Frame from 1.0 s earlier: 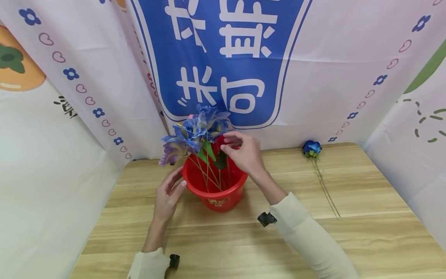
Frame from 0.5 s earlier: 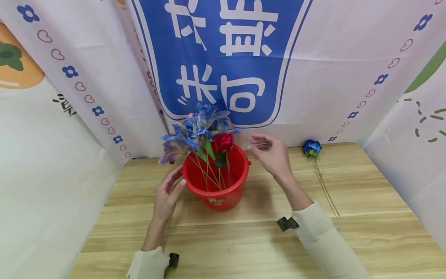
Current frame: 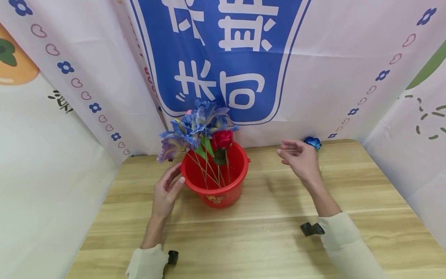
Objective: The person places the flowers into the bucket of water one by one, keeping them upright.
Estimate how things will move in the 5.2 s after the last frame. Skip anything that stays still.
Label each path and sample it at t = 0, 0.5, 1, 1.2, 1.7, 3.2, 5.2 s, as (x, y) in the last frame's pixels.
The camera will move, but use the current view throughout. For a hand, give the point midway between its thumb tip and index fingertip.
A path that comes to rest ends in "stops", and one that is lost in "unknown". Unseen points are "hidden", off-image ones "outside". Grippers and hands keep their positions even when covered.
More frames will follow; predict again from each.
blue rose with long stem: (315, 146) (315, 146) (315, 146) (315, 146) (311, 156) (309, 132) (239, 106)
right hand: (273, 146) (301, 151) (312, 158) (313, 160) (314, 162) (304, 147) (231, 119)

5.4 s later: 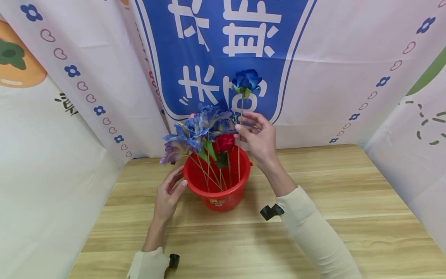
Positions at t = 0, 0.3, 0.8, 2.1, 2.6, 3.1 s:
blue rose with long stem: (242, 106) (242, 115) (243, 126) (241, 149) stops
right hand: (233, 121) (233, 126) (235, 137) (252, 148) (268, 157) unknown

